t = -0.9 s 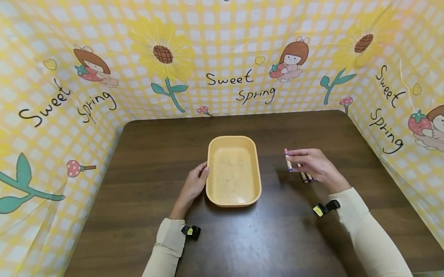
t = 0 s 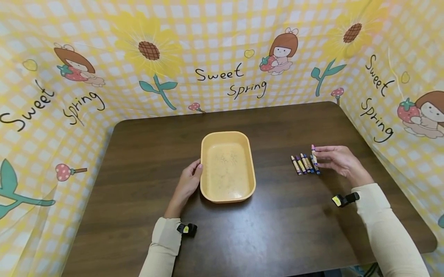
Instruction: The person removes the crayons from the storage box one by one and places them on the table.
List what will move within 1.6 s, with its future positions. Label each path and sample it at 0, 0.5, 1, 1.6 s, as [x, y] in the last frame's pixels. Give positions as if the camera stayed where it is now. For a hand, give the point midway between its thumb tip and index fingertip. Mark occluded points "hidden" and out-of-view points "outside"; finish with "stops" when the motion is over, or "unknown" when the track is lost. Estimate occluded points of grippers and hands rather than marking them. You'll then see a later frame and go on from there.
right hand: [304, 152] [309, 157] [308, 160] [308, 161]

